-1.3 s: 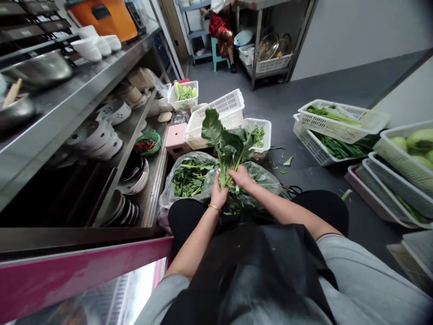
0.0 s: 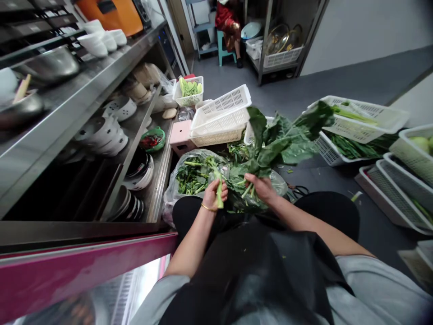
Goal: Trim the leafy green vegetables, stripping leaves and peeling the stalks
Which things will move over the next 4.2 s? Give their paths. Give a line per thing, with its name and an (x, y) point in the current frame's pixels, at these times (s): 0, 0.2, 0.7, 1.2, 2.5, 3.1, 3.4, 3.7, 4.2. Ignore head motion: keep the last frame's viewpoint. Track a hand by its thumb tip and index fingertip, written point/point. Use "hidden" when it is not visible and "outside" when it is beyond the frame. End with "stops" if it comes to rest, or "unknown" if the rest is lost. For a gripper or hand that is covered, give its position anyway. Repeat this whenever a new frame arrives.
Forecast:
Chinese broccoli stalk: (219, 187) (226, 192) (226, 192) (225, 192) (219, 189) (210, 188) (220, 188) (222, 186) (229, 190)
bunch of large green leaves: (284, 143) (246, 155) (262, 150) (245, 144) (264, 150) (264, 147) (250, 163) (242, 176) (247, 169)
left hand: (221, 178)/(224, 182) (225, 184)/(228, 192) unknown
right hand: (244, 173)/(244, 178) (239, 171)/(237, 172) (233, 184)/(234, 182) (230, 174)/(233, 178) (231, 178)/(234, 177) (260, 172)/(259, 170) (264, 178)/(264, 176) (251, 181)/(254, 179) (233, 178)/(237, 183)

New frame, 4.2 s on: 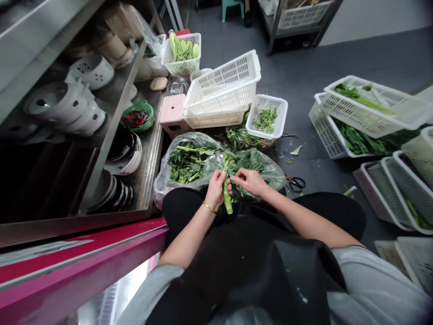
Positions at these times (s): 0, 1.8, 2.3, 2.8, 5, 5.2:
Chinese broccoli stalk: (227, 188) (230, 169) (197, 149) hidden hidden hidden
Chinese broccoli stalk: hidden hidden hidden (193, 137) (242, 172) (227, 174)
bunch of green leaves: hidden hidden hidden hidden (260, 147) (275, 165)
left hand: (228, 172)/(226, 176) (228, 157)/(226, 162) (191, 151)/(193, 151) (187, 145)/(187, 144) (240, 169)/(238, 175) (231, 162)/(229, 168)
right hand: (232, 175)/(236, 180) (239, 164)/(242, 164) unknown

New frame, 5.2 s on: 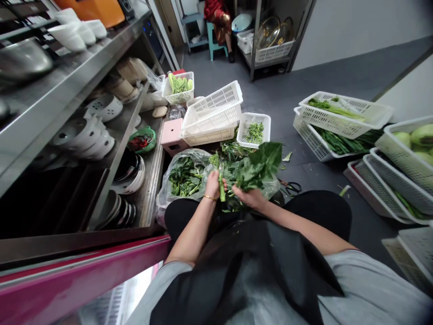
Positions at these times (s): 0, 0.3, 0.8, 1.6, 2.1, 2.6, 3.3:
Chinese broccoli stalk: (221, 181) (229, 174) (226, 186) (221, 184) (224, 187) (220, 190) (225, 184)
bunch of green leaves: (258, 167) (244, 151) (248, 160) (247, 156) hidden hidden hidden
left hand: (223, 169)/(222, 175) (234, 175)/(231, 179) (227, 173)/(232, 181) (226, 172)/(223, 173) (234, 186)/(231, 185) (228, 180)/(226, 180) (227, 175)/(224, 176)
right hand: (233, 181)/(237, 188) (230, 170)/(236, 177) (238, 172)/(243, 177) (230, 178)/(235, 183) (232, 171)/(234, 173) (232, 185)/(233, 186) (229, 176)/(234, 178)

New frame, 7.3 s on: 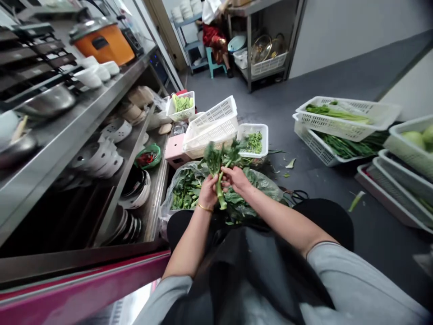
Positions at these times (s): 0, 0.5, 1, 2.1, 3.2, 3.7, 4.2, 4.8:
Chinese broccoli stalk: (219, 179) (220, 189) (223, 193) (218, 184) (218, 190) (218, 204) (213, 200) (219, 188)
bunch of green leaves: hidden hidden (230, 171) (239, 170) (242, 190) (238, 173) hidden hidden
left hand: (219, 176)/(219, 176) (216, 184)/(221, 189) (216, 181)/(224, 185) (213, 180)/(214, 183) (216, 184)/(220, 185) (224, 193)/(228, 193) (215, 192)/(216, 189) (221, 191)/(219, 190)
right hand: (220, 169)/(219, 175) (219, 178)/(221, 182) (227, 188)/(230, 195) (220, 190)/(221, 192) (229, 191)/(230, 193) (228, 194)/(229, 197) unknown

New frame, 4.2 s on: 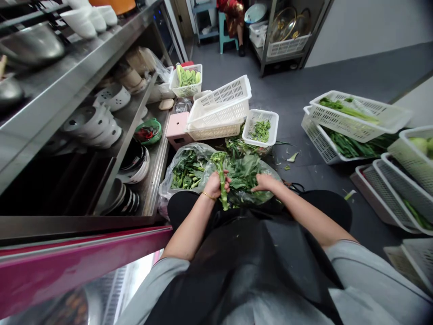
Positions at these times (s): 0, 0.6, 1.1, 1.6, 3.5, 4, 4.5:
Chinese broccoli stalk: (222, 181) (230, 169) (231, 186) (225, 182) (204, 168) hidden hidden
bunch of Chinese broccoli stalks: hidden hidden hidden hidden (193, 169) (191, 163) (179, 152)
left hand: (227, 173)/(227, 170) (233, 173)/(230, 172) (233, 174)/(235, 180) (224, 169)/(227, 170) (199, 183)/(198, 176) (189, 178)/(190, 164) (147, 159)/(147, 156)

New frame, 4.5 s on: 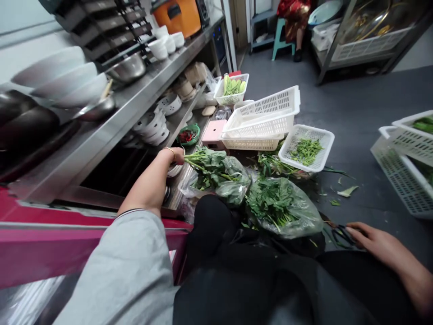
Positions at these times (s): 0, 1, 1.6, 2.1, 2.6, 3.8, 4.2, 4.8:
bunch of Chinese broccoli stalks: (206, 164) (227, 166) (233, 180) (235, 177) (239, 169) (209, 172) (210, 178) (232, 190)
handful of green leaves: hidden hidden hidden (283, 156) (263, 150) (287, 201) (271, 201) (273, 217)
left hand: (179, 166)/(180, 163) (250, 204)/(250, 199) (236, 208)/(240, 204) (237, 200)/(240, 198) (246, 214)/(245, 207) (230, 210)/(230, 204) (222, 210)/(224, 205) (234, 213)/(238, 212)
right hand: (346, 232)/(347, 231) (238, 199)/(247, 176) (251, 180)/(255, 172) (254, 183)/(261, 186) (248, 179)/(253, 183) (276, 213)/(276, 216) (280, 210)/(288, 209) (250, 192)/(255, 195)

